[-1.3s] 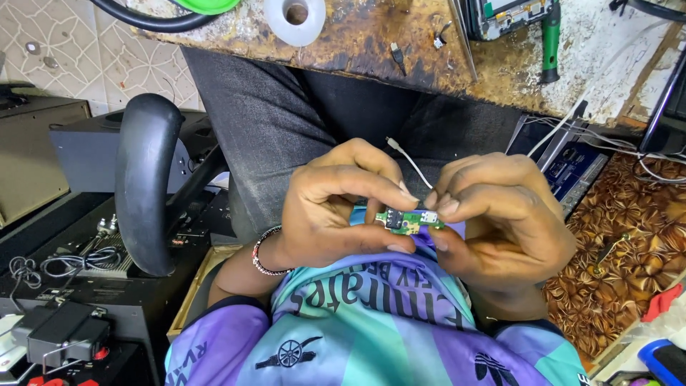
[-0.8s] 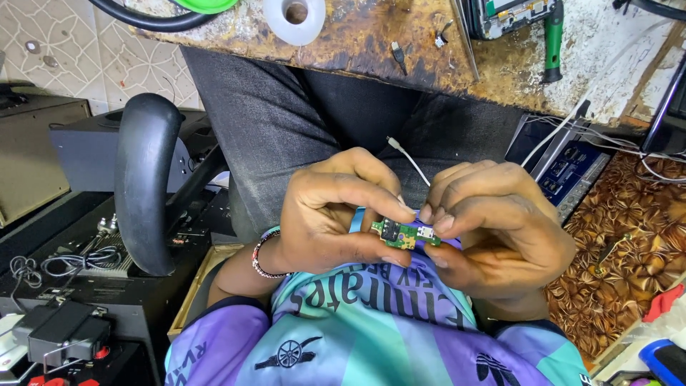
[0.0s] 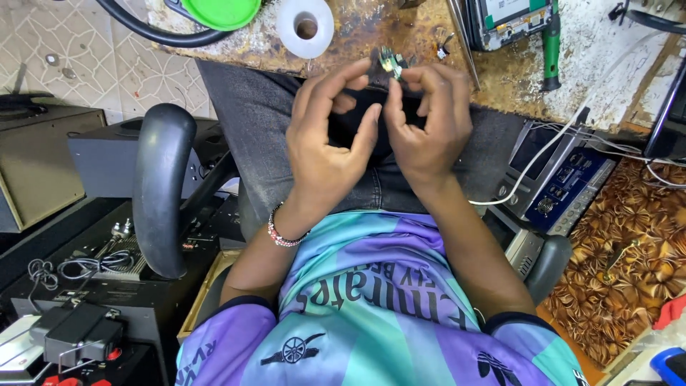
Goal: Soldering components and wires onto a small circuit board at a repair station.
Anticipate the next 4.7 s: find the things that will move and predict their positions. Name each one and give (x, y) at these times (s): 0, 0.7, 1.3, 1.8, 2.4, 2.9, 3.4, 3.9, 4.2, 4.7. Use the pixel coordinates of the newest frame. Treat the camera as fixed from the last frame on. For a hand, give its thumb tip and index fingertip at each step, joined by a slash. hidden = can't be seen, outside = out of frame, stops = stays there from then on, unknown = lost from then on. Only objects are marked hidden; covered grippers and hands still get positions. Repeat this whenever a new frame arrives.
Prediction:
small green circuit board: (390, 63) (379, 59) (386, 94) (394, 109) (394, 112) (395, 120) (399, 124) (395, 79) (372, 46) outside
white USB charging cable: (502, 200) (499, 202) (458, 149) (456, 152) (455, 151) (454, 156) (453, 159) (450, 129) (417, 118) (479, 155)
left hand: (371, 103)/(362, 66) (385, 85)/(397, 25) (403, 122)/(406, 55) (410, 135)/(411, 74) (404, 132)/(412, 78) (407, 141)/(419, 91) (416, 144)/(421, 100) (396, 131)/(414, 56) (574, 326)/(575, 358) (484, 296)/(488, 306)
right hand: (401, 77)/(406, 76) (402, 160)/(403, 152) (430, 132)/(432, 118) (428, 133)/(430, 122) (430, 135)/(424, 127) (427, 137)/(422, 129) (428, 139)/(426, 135) (423, 106)/(422, 98) (391, 85)/(398, 86) (384, 36)/(405, 34)

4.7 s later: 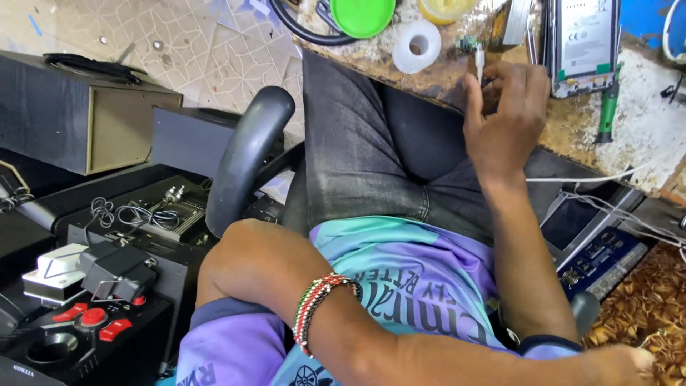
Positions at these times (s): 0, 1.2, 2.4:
white USB charging cable: (536, 180) (493, 165) (483, 157)
right hand: (472, 73)/(490, 75) (578, 197)/(581, 192) (474, 217)/(551, 204)

